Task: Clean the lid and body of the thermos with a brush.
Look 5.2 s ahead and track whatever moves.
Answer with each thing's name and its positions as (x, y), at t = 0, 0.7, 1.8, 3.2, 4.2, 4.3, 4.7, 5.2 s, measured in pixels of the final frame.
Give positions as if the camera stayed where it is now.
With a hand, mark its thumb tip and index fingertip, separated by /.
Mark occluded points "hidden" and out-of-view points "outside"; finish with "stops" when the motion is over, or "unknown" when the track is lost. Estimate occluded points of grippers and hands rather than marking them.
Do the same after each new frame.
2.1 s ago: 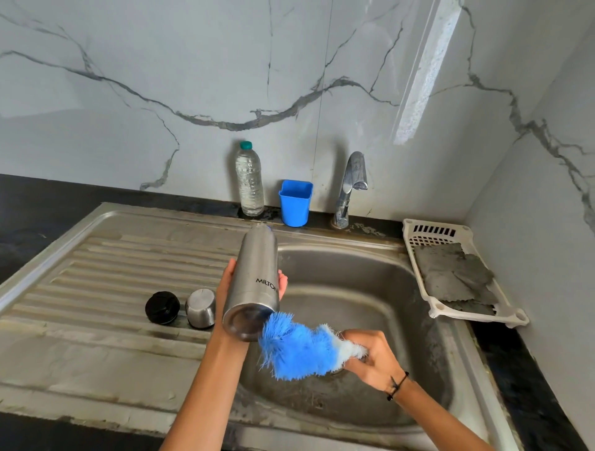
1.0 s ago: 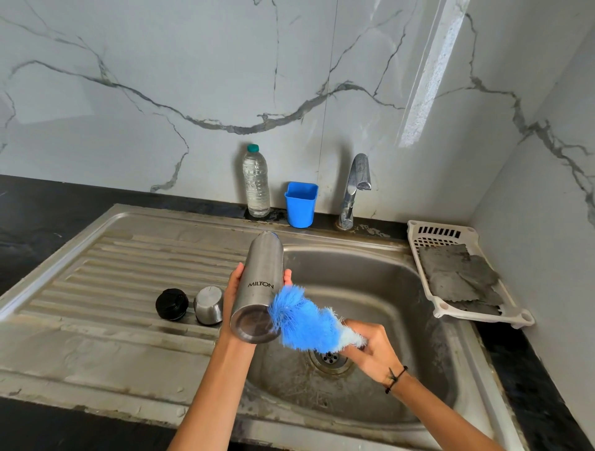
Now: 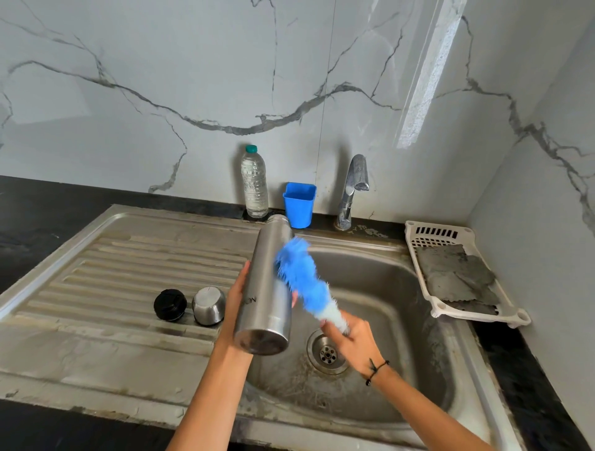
stainless steel thermos body: (267, 284) (305, 283) (306, 288) (222, 230) (214, 245) (215, 248) (227, 260) (212, 251)
blue and white bottle brush: (329, 312) (338, 268) (330, 257) (339, 317) (333, 308) (334, 307) (323, 316) (331, 303)
left hand: (262, 264)/(294, 276) (314, 268)/(306, 251) (299, 266)/(321, 265) (249, 237)/(209, 230) (239, 243)/(219, 250) (239, 244)/(219, 249) (237, 244)/(235, 259) (235, 250)/(219, 254)
right hand: (322, 322)/(333, 335) (318, 276)/(315, 278) (329, 297)/(319, 269) (349, 335)/(350, 335) (346, 328)/(343, 332) (346, 326)/(346, 331) (340, 333)/(339, 326) (350, 321)/(343, 311)

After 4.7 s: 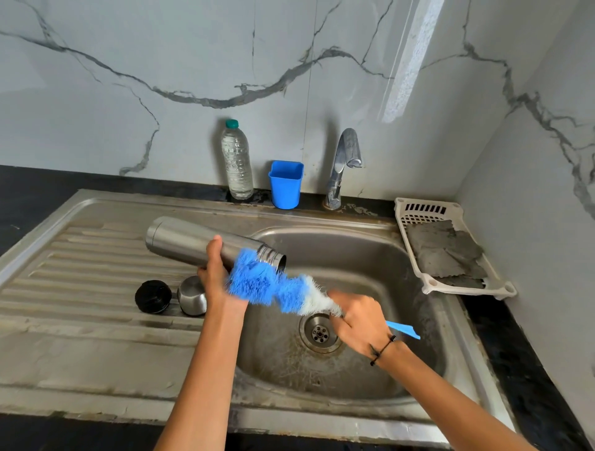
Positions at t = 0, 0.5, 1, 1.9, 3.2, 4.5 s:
stainless steel thermos body: (212, 247) (195, 238) (206, 244) (199, 240) (186, 226) (199, 237)
blue and white bottle brush: (317, 300) (325, 286) (326, 288) (290, 167) (324, 251) (334, 288)
left hand: (223, 230)/(220, 245) (221, 236)/(203, 240) (220, 234)/(215, 244) (210, 232)/(208, 239) (195, 220)/(192, 225) (211, 232)/(202, 237)
right hand: (335, 316)/(334, 310) (345, 304)/(337, 293) (340, 307)/(340, 308) (302, 177)/(303, 173) (338, 273)/(334, 257) (343, 302)/(336, 285)

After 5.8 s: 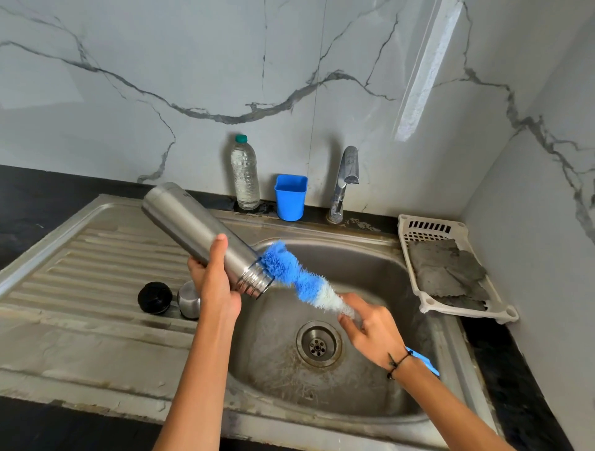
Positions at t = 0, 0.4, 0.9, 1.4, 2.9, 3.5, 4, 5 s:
stainless steel thermos body: (205, 238) (213, 233) (212, 236) (210, 232) (214, 248) (208, 234) (206, 235) (204, 246)
blue and white bottle brush: (328, 298) (336, 293) (339, 301) (330, 303) (319, 294) (322, 296) (319, 299) (316, 298)
left hand: (225, 236)/(213, 240) (234, 237)/(224, 232) (231, 237)/(218, 238) (232, 236)/(214, 232) (229, 244)/(227, 248) (226, 244)/(222, 234) (227, 247)/(218, 235) (215, 243)/(215, 244)
right hand: (340, 316)/(335, 295) (345, 311)/(338, 291) (353, 320)/(348, 304) (339, 322)/(335, 305) (332, 315)/(328, 297) (332, 320)/(327, 302) stops

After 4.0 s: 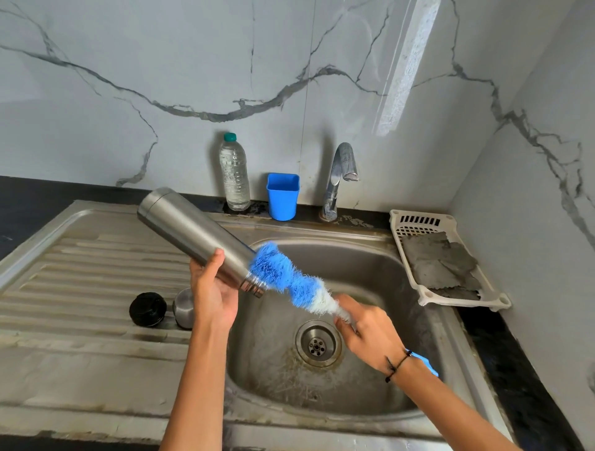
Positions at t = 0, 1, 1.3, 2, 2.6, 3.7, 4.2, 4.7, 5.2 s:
stainless steel thermos body: (202, 240) (199, 252) (200, 247) (216, 243) (201, 244) (218, 240) (236, 250) (253, 257) (253, 258)
blue and white bottle brush: (324, 300) (320, 299) (319, 301) (327, 301) (322, 313) (316, 289) (322, 280) (284, 195) (288, 160)
left hand: (225, 252)/(214, 239) (213, 249)/(210, 249) (213, 248)/(212, 246) (216, 235)/(226, 237) (221, 231)/(226, 228) (251, 250)/(233, 236) (253, 251)/(245, 240) (255, 239)/(259, 248) (250, 238)/(258, 248)
right hand: (337, 317)/(330, 300) (338, 317)/(331, 302) (334, 319)/(330, 305) (330, 318)/(323, 308) (328, 329)/(319, 317) (328, 308)/(321, 292) (329, 298)/(331, 281) (316, 199)/(303, 192) (308, 143)/(309, 145)

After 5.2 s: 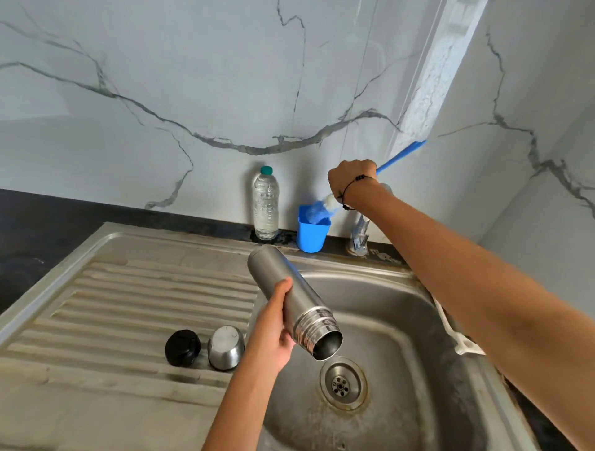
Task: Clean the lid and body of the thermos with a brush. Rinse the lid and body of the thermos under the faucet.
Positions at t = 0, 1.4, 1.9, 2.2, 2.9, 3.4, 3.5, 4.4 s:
stainless steel thermos body: (294, 301) (281, 289) (227, 277) (188, 281) (119, 310) (124, 306) (124, 308) (142, 332)
left hand: (294, 282)/(297, 289) (280, 268)/(285, 279) (219, 253)/(234, 270) (153, 272)/(191, 273) (71, 321)/(142, 347) (87, 320)/(114, 325) (91, 327)/(93, 327) (217, 362)/(226, 337)
right hand: (351, 185)/(351, 186) (338, 197)/(329, 184) (265, 261)/(232, 235) (200, 307)/(171, 260) (119, 330)/(111, 293) (109, 317)/(127, 290) (112, 322)/(130, 291) (232, 363)/(234, 320)

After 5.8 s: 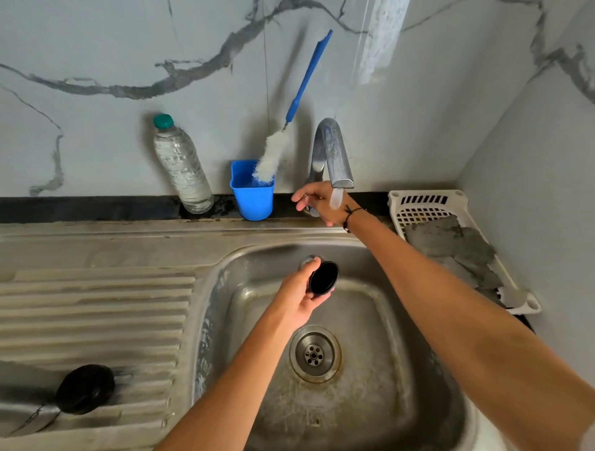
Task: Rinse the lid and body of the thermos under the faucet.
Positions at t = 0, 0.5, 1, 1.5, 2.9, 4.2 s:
steel thermos cup lid: (321, 276) (321, 291) (324, 296) (318, 291) (326, 276) (335, 242)
left hand: (322, 264)/(321, 269) (324, 273)/(325, 282) (326, 280)/(325, 290) (319, 274)/(319, 284) (324, 241)/(324, 252) (332, 244)/(327, 225)
right hand: (313, 198)/(299, 201) (324, 241)/(313, 221) (298, 206)/(293, 196) (304, 192)/(302, 200) (333, 246)/(322, 259) (343, 233)/(327, 241)

